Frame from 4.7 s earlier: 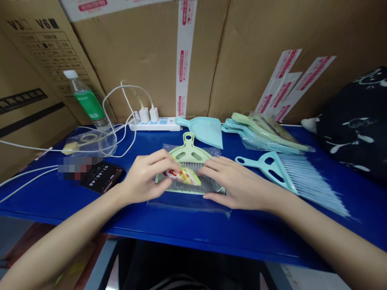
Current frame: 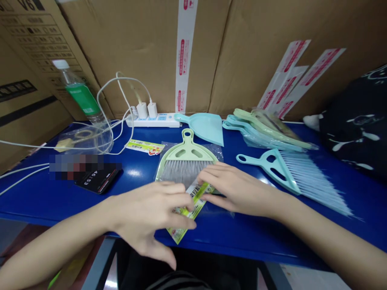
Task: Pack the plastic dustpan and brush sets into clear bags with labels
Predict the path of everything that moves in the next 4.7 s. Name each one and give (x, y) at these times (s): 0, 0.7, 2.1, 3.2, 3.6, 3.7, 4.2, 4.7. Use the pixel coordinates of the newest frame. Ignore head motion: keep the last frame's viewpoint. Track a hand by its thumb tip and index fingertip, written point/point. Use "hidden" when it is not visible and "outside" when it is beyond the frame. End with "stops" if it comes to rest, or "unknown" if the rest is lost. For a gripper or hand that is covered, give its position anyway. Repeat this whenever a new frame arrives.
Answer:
yellow-green printed label: (190, 207) (190, 206) (198, 206) (189, 185) (188, 181) (189, 181) (189, 184) (183, 181)
left hand: (179, 244)/(192, 228) (174, 255)/(185, 245) (182, 217)/(174, 222) (173, 180)/(166, 186) (170, 175)/(163, 181) (170, 174)/(164, 180) (182, 212)/(175, 208) (180, 222)/(176, 220)
right hand: (200, 195)/(202, 192) (209, 178)/(201, 191) (212, 181)/(202, 188) (207, 186)/(197, 185) (200, 192)/(206, 190) (200, 192)/(207, 191) (197, 197)/(209, 191) (190, 198)/(200, 199)

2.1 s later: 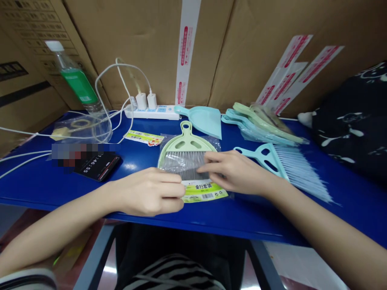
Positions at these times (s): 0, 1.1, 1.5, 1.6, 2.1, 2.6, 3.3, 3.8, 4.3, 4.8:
yellow-green printed label: (197, 191) (188, 173) (187, 169) (188, 170) (189, 172) (182, 170) (183, 171) (186, 168) (187, 171) (187, 172)
left hand: (182, 200)/(173, 206) (173, 168)/(166, 174) (170, 163)/(163, 169) (170, 163)/(163, 168) (181, 197)/(174, 194) (179, 206)/(174, 205) (179, 202)/(173, 205) (180, 188)/(174, 191) (177, 199)/(175, 186) (173, 174)/(172, 169)
right hand: (210, 170)/(200, 177) (205, 174)/(196, 173) (198, 179)/(204, 178) (198, 180)/(205, 179) (196, 184)/(207, 179) (189, 185)/(198, 186) (189, 187)/(196, 185) (196, 178)/(198, 182) (195, 209)/(192, 180) (201, 179)/(201, 179)

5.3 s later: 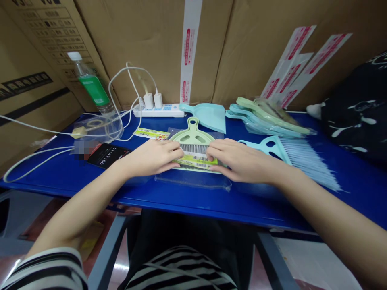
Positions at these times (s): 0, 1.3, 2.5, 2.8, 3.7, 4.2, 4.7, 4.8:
yellow-green printed label: (193, 160) (196, 171) (193, 161) (193, 157) (193, 155) (192, 151) stops
left hand: (179, 163)/(177, 159) (189, 169)/(181, 170) (182, 160)/(179, 170) (182, 158)/(180, 167) (178, 166)/(178, 163) (178, 159)/(175, 162) (176, 166)/(174, 165) (176, 172)/(174, 166)
right hand: (209, 165)/(212, 167) (210, 159)/(221, 166) (210, 159)/(219, 167) (210, 158)/(219, 166) (209, 173)/(198, 167) (208, 163)/(196, 161) (208, 163)/(199, 168) (208, 165)/(200, 168)

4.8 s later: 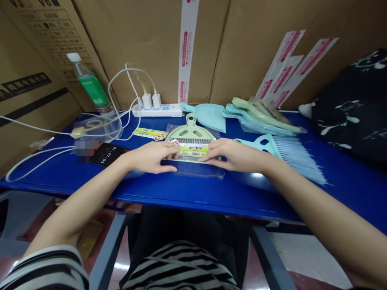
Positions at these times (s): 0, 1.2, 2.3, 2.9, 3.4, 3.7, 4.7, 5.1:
left hand: (175, 169)/(173, 164) (172, 156)/(169, 161) (174, 153)/(173, 156) (170, 146)/(175, 146) (167, 143)/(173, 146) (170, 144)/(177, 148) (161, 145)/(173, 149) (157, 142)/(166, 150)
right hand: (205, 163)/(197, 166) (210, 157)/(213, 163) (203, 156)/(206, 159) (211, 148)/(206, 146) (214, 150)/(205, 146) (214, 149)/(203, 144) (213, 148)/(206, 156) (221, 148)/(212, 156)

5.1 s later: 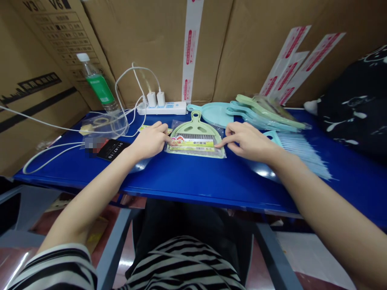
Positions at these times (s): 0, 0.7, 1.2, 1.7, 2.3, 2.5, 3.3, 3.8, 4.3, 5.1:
green dustpan and brush set in clear bag: (196, 137) (197, 136) (197, 136) (196, 137) (196, 137) (196, 137) (196, 134) (195, 135) (195, 135) (204, 130)
yellow-green printed label: (193, 144) (194, 144) (195, 143) (193, 144) (193, 144) (192, 144) (194, 142) (193, 143) (191, 142) (204, 134)
left hand: (162, 138)/(171, 145) (176, 142)/(174, 143) (180, 148)/(191, 146) (176, 143)/(186, 145) (161, 138)/(172, 145) (159, 137)/(169, 145) (174, 149)/(188, 147) (165, 141)/(176, 144) (164, 136)/(170, 135) (176, 150)/(184, 152)
right hand: (225, 143)/(217, 151) (226, 145)/(217, 150) (204, 150)/(192, 149) (205, 149)/(197, 150) (213, 144)/(217, 151) (213, 144)/(218, 151) (203, 151)/(194, 147) (210, 145)/(210, 151) (215, 139)/(210, 135) (216, 133)/(214, 126)

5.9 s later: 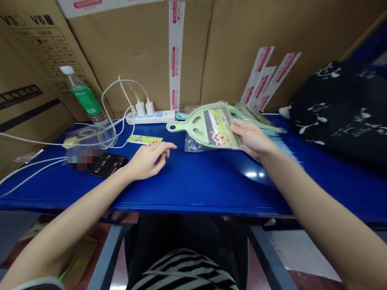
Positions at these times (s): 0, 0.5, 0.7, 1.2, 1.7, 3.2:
green dustpan and brush set in clear bag: (209, 127) (224, 118) (230, 114) (245, 105) (239, 105) (239, 104)
light blue dustpan: (186, 115) (186, 115) (186, 115) (186, 115) (186, 115) (183, 142)
left hand: (162, 155)/(175, 150) (165, 159)/(176, 156) (166, 159)/(177, 159) (167, 159)/(177, 159) (175, 157)/(184, 155) (195, 166)/(197, 156)

